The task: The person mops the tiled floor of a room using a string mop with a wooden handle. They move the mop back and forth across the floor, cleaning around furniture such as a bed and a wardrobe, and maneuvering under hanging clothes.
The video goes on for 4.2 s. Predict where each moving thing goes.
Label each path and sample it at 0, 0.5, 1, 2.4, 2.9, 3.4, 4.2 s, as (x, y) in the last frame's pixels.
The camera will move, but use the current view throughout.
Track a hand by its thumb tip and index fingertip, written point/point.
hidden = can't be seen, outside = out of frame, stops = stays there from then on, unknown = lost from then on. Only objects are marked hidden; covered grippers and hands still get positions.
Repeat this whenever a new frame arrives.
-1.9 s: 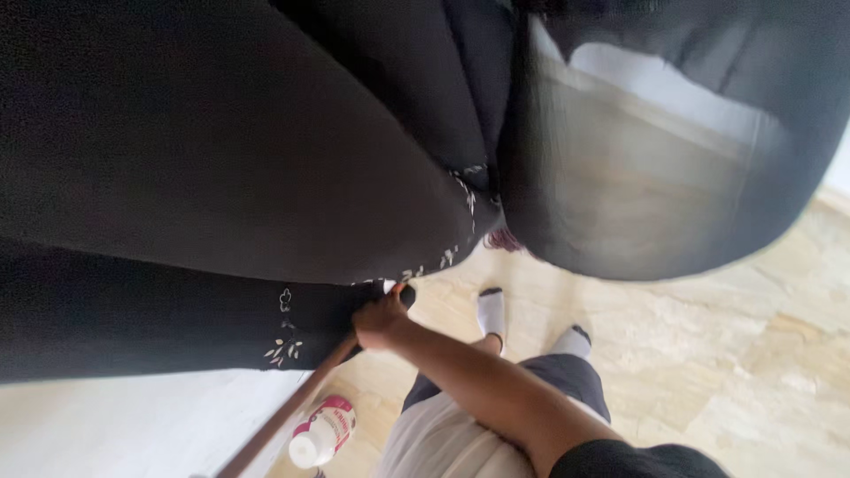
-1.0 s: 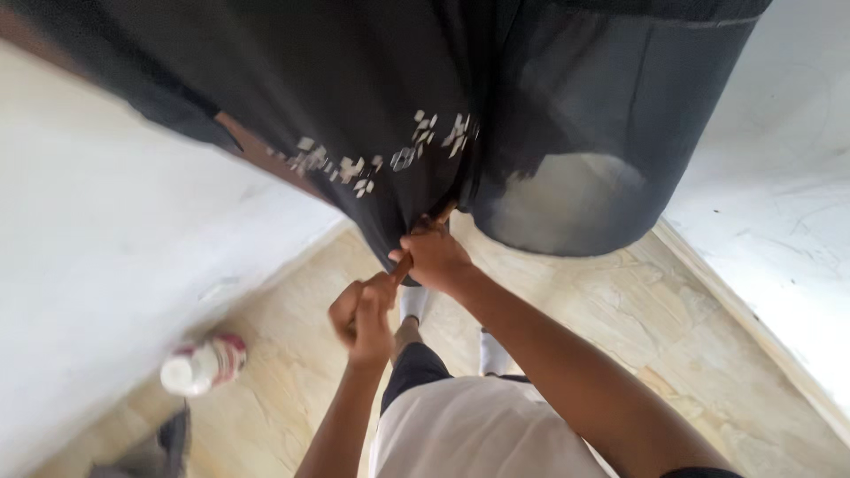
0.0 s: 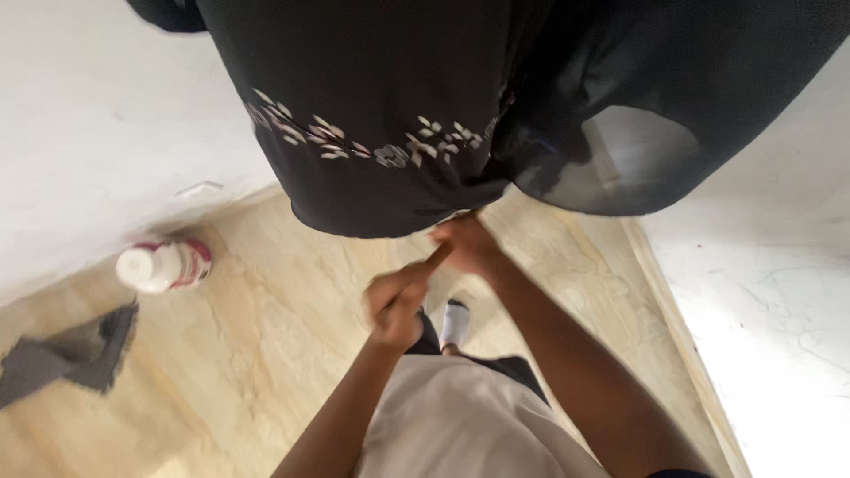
string mop with wooden handle: (440, 254) (390, 223) (427, 285) (538, 386) (690, 392) (573, 460) outside
left hand: (416, 286)/(418, 290) (332, 235)/(328, 257) (190, 405)/(214, 423) outside outside outside outside
right hand: (428, 247)/(438, 250) (394, 225)/(403, 223) (359, 327)/(368, 329) (440, 417)/(457, 421) (578, 362)/(597, 371) (475, 431)/(491, 436) (596, 443)/(600, 443)

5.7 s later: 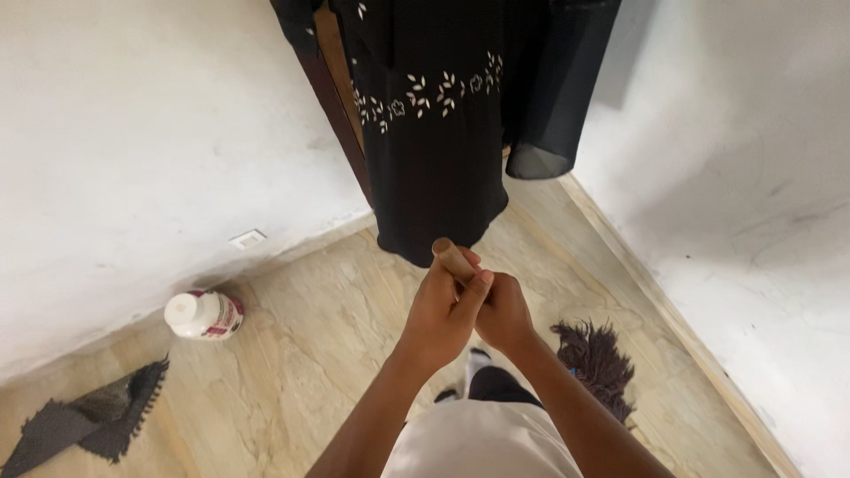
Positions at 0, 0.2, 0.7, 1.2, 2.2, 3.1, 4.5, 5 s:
string mop with wooden handle: (584, 361) (520, 319) (483, 149) (525, 202) (471, 222) (529, 294) (588, 382) (569, 295)
wooden door with metal latch: (335, 66) (335, 66) (335, 66) (299, 1) (345, 61) (405, 138) (646, 117) (646, 117)
black dress with floral embroidery: (432, 113) (432, 113) (432, 113) (423, 17) (437, 3) (486, 98) (720, 256) (720, 256)
left hand: (488, 273)/(476, 276) (463, 206)/(460, 189) (331, 22)/outside outside outside (452, 72)/(445, 8) (614, 353)/(555, 361) (595, 350)/(533, 339)
right hand: (462, 281)/(464, 296) (446, 220)/(446, 230) (458, 145)/(478, 172) (478, 124)/(487, 161) (442, 145)/(446, 187) (471, 207)/(477, 248) (548, 309)/(549, 314) (550, 332)/(544, 325)

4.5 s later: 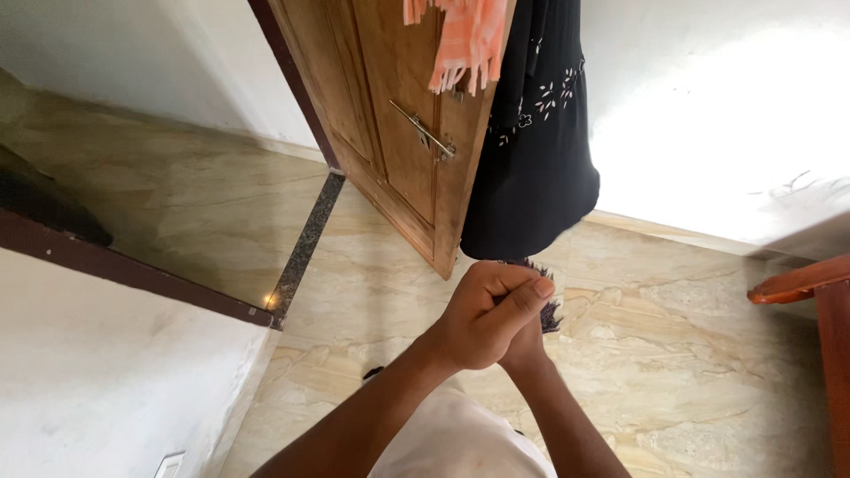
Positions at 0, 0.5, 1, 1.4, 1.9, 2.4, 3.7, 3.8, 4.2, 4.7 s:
string mop with wooden handle: (549, 313) (483, 264) (448, 197) (456, 187) (458, 206) (467, 226) (515, 355) (515, 311) (512, 194) (463, 276)
left hand: (547, 285)/(520, 324) (536, 296)/(495, 325) (417, 187)/(391, 210) (421, 155)/(397, 176) (390, 139)/(373, 161) (363, 103)/(347, 130) (496, 196)/(473, 202) (491, 143)/(464, 146) (453, 38)/(425, 49) (470, 68)/(446, 80)
right hand: (480, 287)/(483, 289) (494, 297)/(485, 295) (446, 252)/(440, 252) (451, 250)/(452, 249) (437, 252)/(444, 264) (428, 245)/(432, 248) (484, 323)/(480, 333) (483, 285)/(482, 293) (467, 185)/(467, 200) (449, 240)/(450, 250)

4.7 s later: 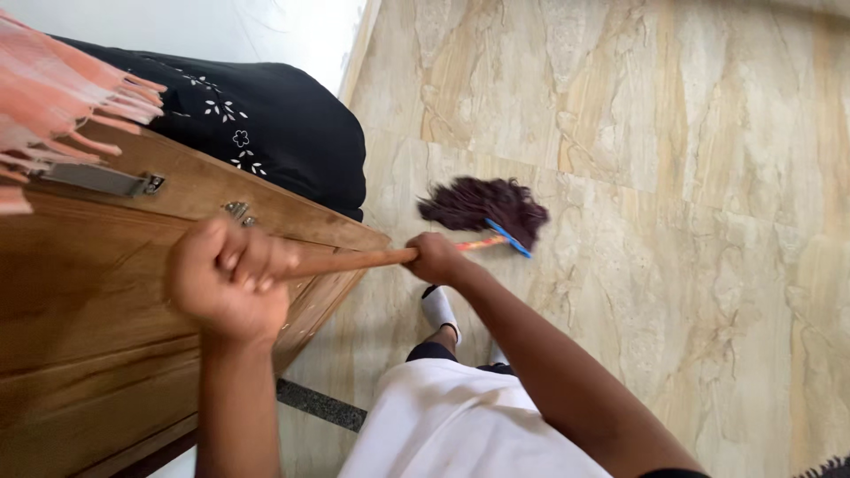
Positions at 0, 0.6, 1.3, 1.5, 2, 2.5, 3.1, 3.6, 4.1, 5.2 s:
string mop with wooden handle: (467, 246) (584, 323) (298, 294) (307, 306) (453, 361) (403, 400) (226, 413) outside outside outside
left hand: (202, 224)/(219, 263) (419, 285)/(405, 327) outside outside (228, 378)/(225, 402) (191, 465)/(204, 471) outside outside outside outside
right hand: (398, 258)/(408, 257) (500, 296)/(513, 310) (257, 321)/(263, 317) (263, 325)/(269, 322) (407, 337)/(416, 341) (379, 359)/(391, 373) (213, 393)/(219, 390) (322, 429)/(332, 427) outside outside

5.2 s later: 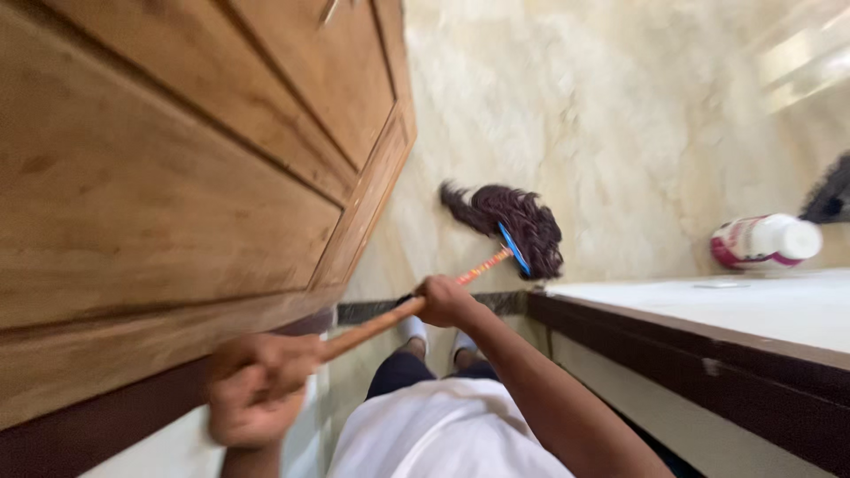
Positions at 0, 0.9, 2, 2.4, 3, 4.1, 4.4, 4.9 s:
string mop with wooden handle: (470, 276) (458, 305) (494, 84) outside outside outside outside outside
left hand: (254, 372)/(268, 381) (215, 464)/outside (464, 168)/(462, 188) (339, 14)/(350, 45) outside outside outside outside
right hand: (417, 307)/(422, 302) (399, 345)/(412, 338) (446, 151)/(457, 153) (379, 81)/(399, 87) (436, 51)/(449, 50) outside outside outside

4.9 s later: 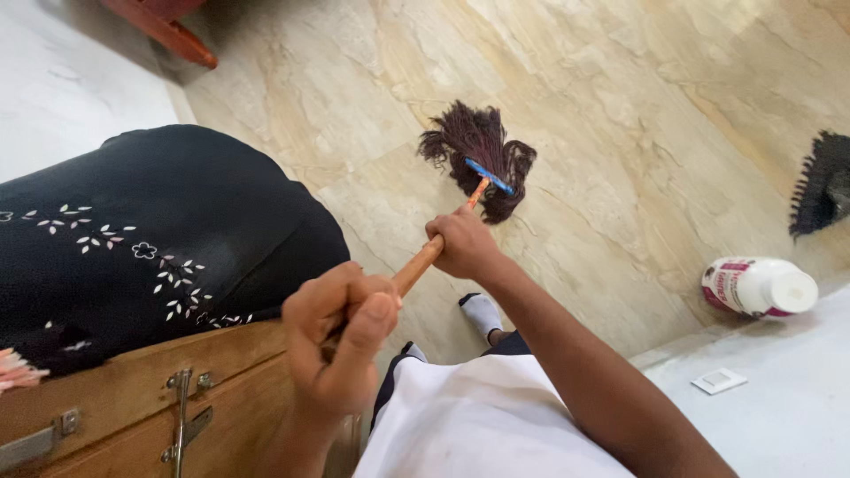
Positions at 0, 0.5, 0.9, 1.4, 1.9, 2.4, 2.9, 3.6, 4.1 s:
string mop with wooden handle: (474, 199) (475, 361) (341, 405) (358, 437) (465, 477) outside outside outside outside
left hand: (387, 296)/(379, 324) outside outside outside outside outside outside outside outside
right hand: (434, 249)/(442, 247) (426, 354)/(437, 358) (324, 380)/(351, 386) (278, 453)/(287, 446) (396, 411)/(403, 408) (420, 430)/(428, 447) outside outside outside

